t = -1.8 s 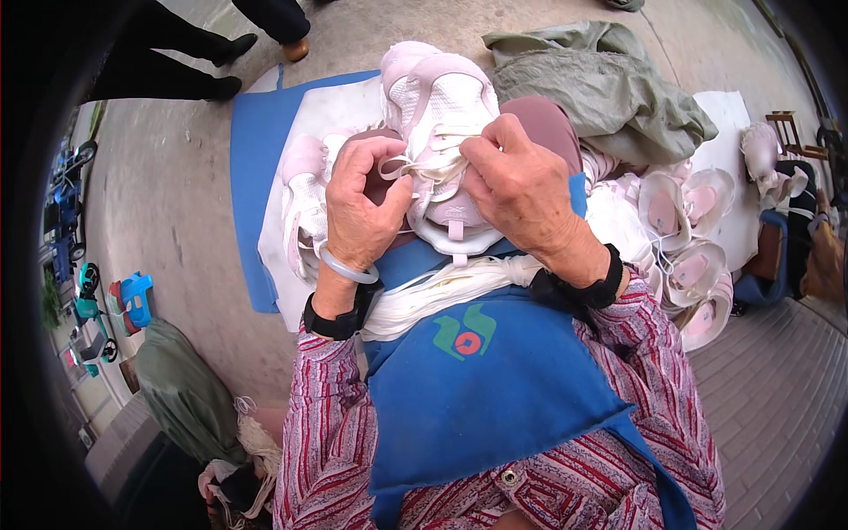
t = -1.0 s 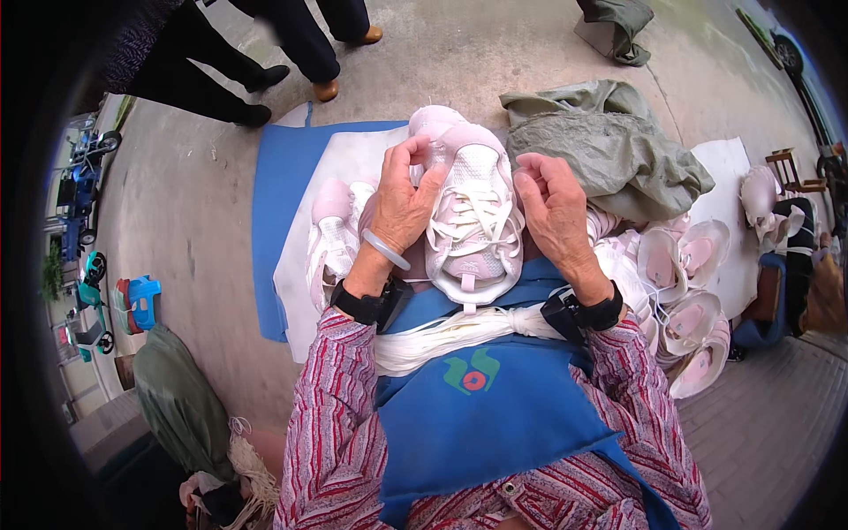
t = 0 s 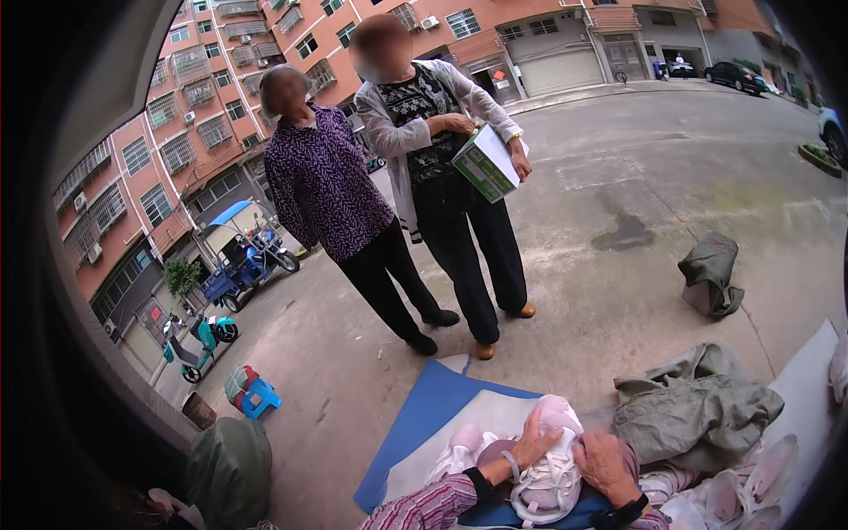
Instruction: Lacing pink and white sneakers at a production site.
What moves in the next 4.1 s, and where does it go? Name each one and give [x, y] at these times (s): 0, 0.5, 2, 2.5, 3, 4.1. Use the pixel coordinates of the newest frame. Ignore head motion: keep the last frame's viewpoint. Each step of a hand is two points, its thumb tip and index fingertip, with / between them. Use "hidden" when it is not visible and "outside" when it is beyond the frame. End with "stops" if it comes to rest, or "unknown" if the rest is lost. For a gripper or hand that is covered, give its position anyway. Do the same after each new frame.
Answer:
left hand: [560, 430]/[537, 404] [563, 440]/[534, 409] [566, 438]/[539, 409] [568, 437]/[538, 409] [570, 436]/[540, 407] [519, 461]/[521, 445]

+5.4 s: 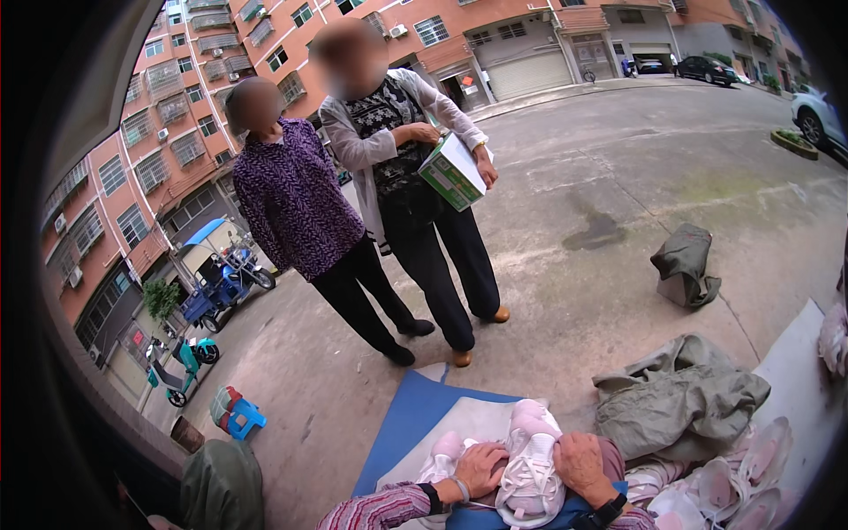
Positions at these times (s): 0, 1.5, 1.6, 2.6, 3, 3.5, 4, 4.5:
left hand: [504, 469]/[506, 454] [505, 468]/[507, 454] [505, 468]/[507, 454] [481, 455]/[481, 441] [501, 513]/[498, 511] [512, 514]/[511, 512] [508, 500]/[505, 493] [520, 485]/[514, 480]

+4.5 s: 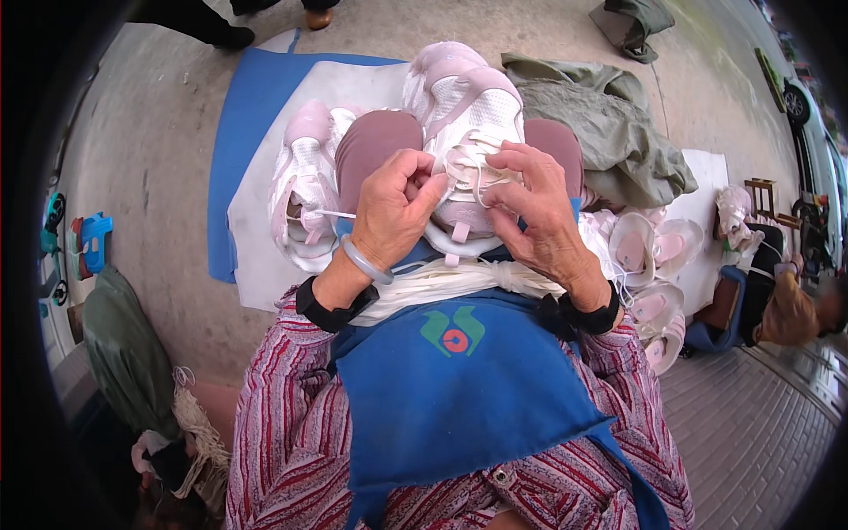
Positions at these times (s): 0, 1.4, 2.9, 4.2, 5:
white shoelace: [468, 164] [472, 174] [477, 180] stops
left hand: [447, 181]/[435, 172] [417, 183]/[413, 174] [428, 203]/[424, 193] [438, 199]/[456, 191] [437, 202]/[454, 194]
right hand: [495, 210]/[491, 199] [511, 226]/[515, 214] [514, 241]/[524, 235] [508, 257]/[512, 232] [518, 266]/[517, 259]

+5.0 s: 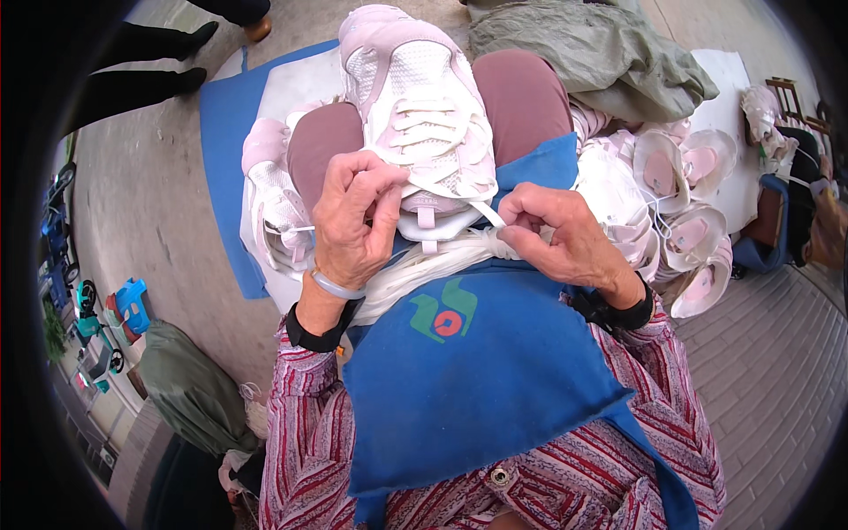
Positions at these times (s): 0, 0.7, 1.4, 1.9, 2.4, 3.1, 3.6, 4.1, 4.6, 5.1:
white shoelace: [431, 152] [436, 146] [423, 144] [424, 144] [414, 154] [412, 156] [420, 151] [430, 146] [419, 155] [421, 156]
left hand: [395, 188]/[407, 176] [399, 147]/[391, 137] [398, 202]/[397, 167] [390, 200]/[402, 173] [381, 204]/[364, 175] [382, 204]/[359, 176] [382, 202]/[355, 166] [396, 187]/[403, 173] [389, 206]/[381, 203] [400, 204]/[379, 202]
right hand: [509, 233]/[505, 226] [504, 114]/[492, 86] [463, 189]/[459, 160] [489, 217]/[466, 197] [484, 227]/[472, 191] [483, 227]/[474, 179] [488, 206]/[487, 154] [488, 199]/[488, 158] [488, 194]/[483, 176] [497, 212]/[491, 202]

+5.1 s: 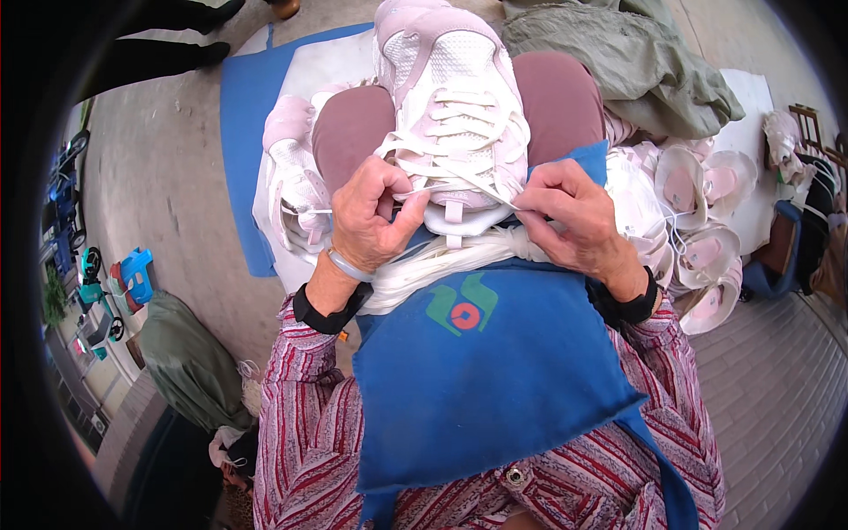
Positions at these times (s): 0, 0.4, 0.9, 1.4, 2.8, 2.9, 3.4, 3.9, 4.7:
left hand: [424, 194]/[403, 190] [414, 180]/[393, 182] [419, 178]/[386, 185] unknown
right hand: [523, 212]/[518, 201] [517, 208]/[519, 198] [512, 212]/[516, 201] [511, 217]/[516, 203] [518, 150]/[518, 140] [519, 146]/[521, 138] [497, 173]/[491, 158] [528, 167]/[524, 149] [523, 199]/[523, 176]

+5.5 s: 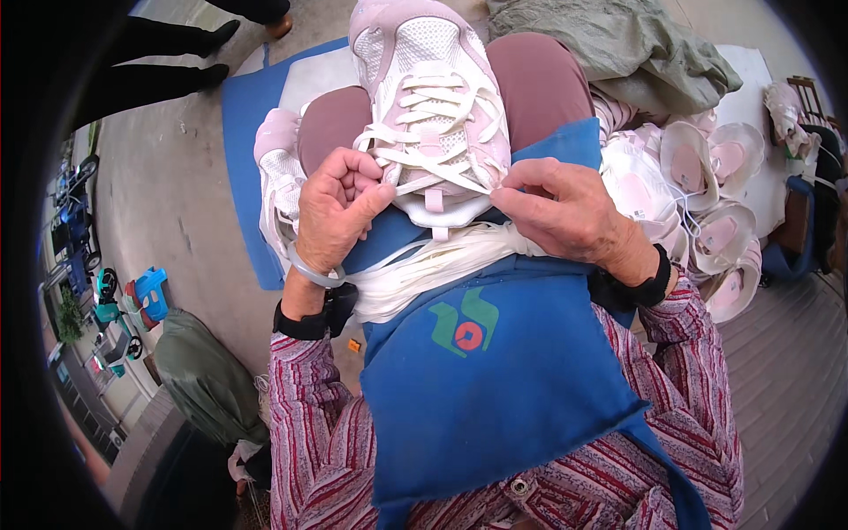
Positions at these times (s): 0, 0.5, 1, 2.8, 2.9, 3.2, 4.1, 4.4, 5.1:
white shoelace: [429, 139] [422, 142] [426, 139] [416, 125] [415, 126] [429, 130] [444, 127] [432, 128] [423, 128]
left hand: [390, 188]/[377, 174] [388, 208]/[373, 194] [402, 219]/[388, 203] [401, 189]/[418, 146] [400, 190]/[417, 148] [390, 193]/[395, 165] [411, 175]/[436, 121] [400, 194]/[430, 151] [401, 195]/[419, 159]
right hand: [516, 206]/[502, 200] [506, 198]/[501, 186] [510, 138]/[511, 128] [467, 114]/[463, 96] [462, 113]/[458, 96] [493, 90]/[477, 72] [514, 114]/[509, 107] [511, 113]/[507, 105] [503, 175]/[496, 163]

